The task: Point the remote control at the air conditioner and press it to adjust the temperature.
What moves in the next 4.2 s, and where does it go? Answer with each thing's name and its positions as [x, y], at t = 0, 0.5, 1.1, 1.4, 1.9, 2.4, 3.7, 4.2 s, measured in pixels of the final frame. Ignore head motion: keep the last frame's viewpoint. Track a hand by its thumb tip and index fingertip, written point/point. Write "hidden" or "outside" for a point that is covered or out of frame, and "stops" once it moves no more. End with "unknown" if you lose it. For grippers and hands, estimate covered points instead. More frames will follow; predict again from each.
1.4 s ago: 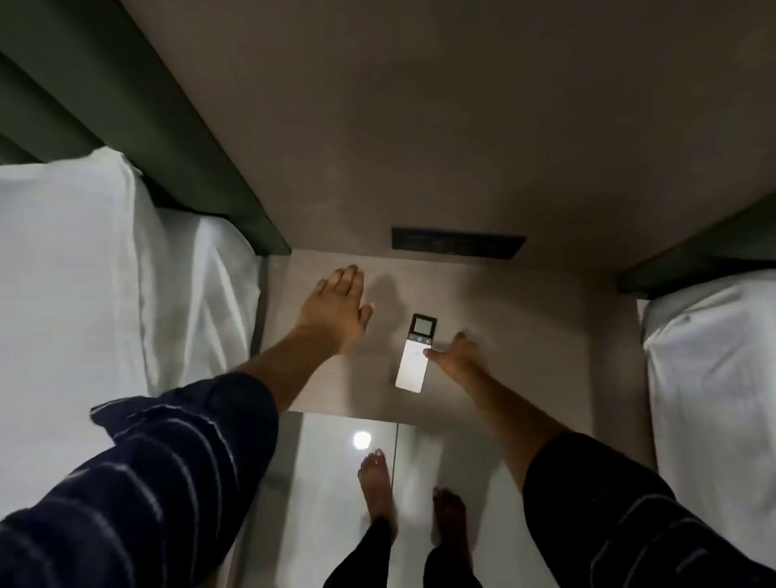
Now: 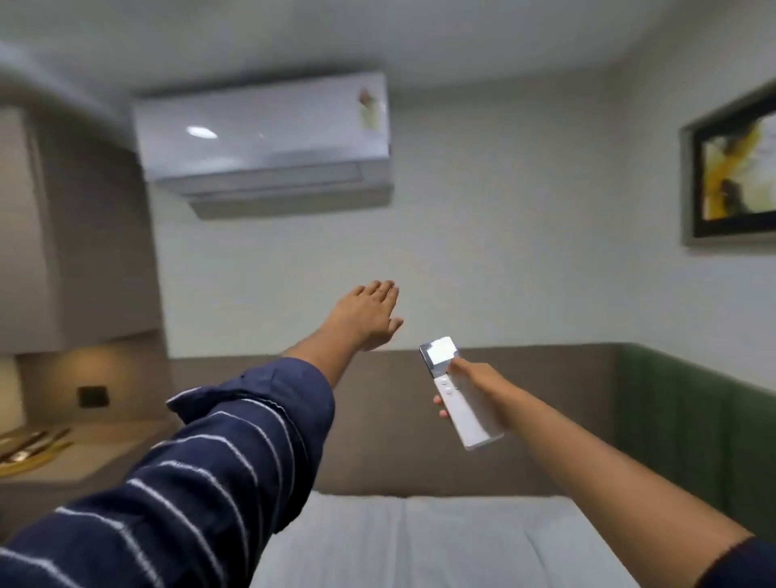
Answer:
white remote control with black display: [461, 393] [347, 271] [347, 271] [345, 272] [339, 275] [326, 277] [349, 266] [354, 260]
left hand: [401, 318]/[396, 283] [234, 212]/[222, 175] [229, 226]/[219, 191] [227, 226]/[216, 190] [218, 231]/[207, 194] [209, 232]/[197, 194] [223, 239]/[217, 197] [224, 236]/[215, 194]
right hand: [451, 380]/[443, 391] [335, 259]/[328, 269] [339, 264]/[327, 269] [336, 265]/[324, 271] [331, 266]/[316, 273] [313, 269]/[303, 272] [335, 257]/[329, 264] [337, 251]/[331, 258]

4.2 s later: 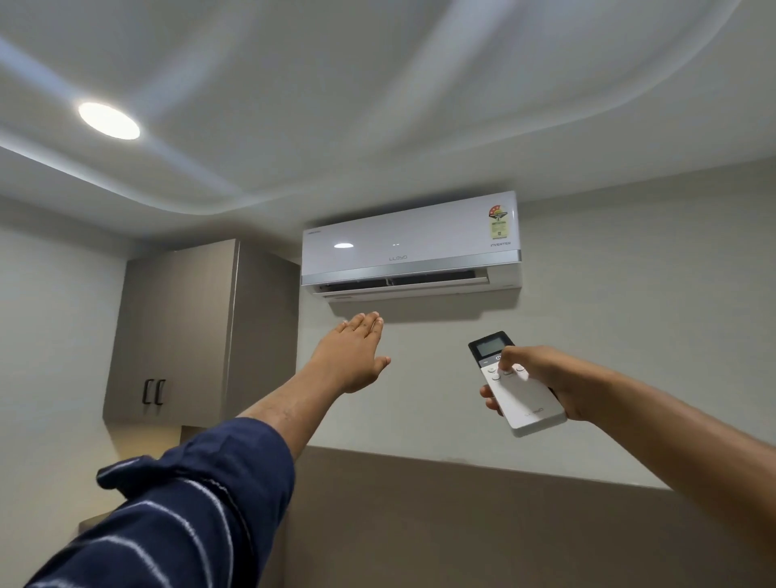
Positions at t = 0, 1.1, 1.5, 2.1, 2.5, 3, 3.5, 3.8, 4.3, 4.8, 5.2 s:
white remote control with black display: [515, 383] [508, 376] [505, 379] [501, 384] [500, 388] [503, 390] [497, 390] [494, 392] [498, 392] [524, 408] [607, 453]
left hand: [387, 352]/[380, 312] [392, 344]/[382, 304] [390, 345]/[378, 305] [384, 349]/[373, 310] [386, 351]/[374, 312] [388, 350]/[376, 312] [385, 351]/[373, 313] [385, 350]/[372, 311] [381, 352]/[368, 315] [397, 362]/[383, 324] [469, 400]/[449, 359]
right hand: [504, 376]/[496, 382] [498, 368]/[488, 377] [493, 373]/[485, 379] [490, 378]/[483, 383] [490, 382]/[482, 386] [493, 384]/[483, 388] [485, 385]/[478, 387] [483, 386]/[474, 388] [487, 387]/[479, 388] [511, 398]/[502, 399] [597, 444]/[584, 445]

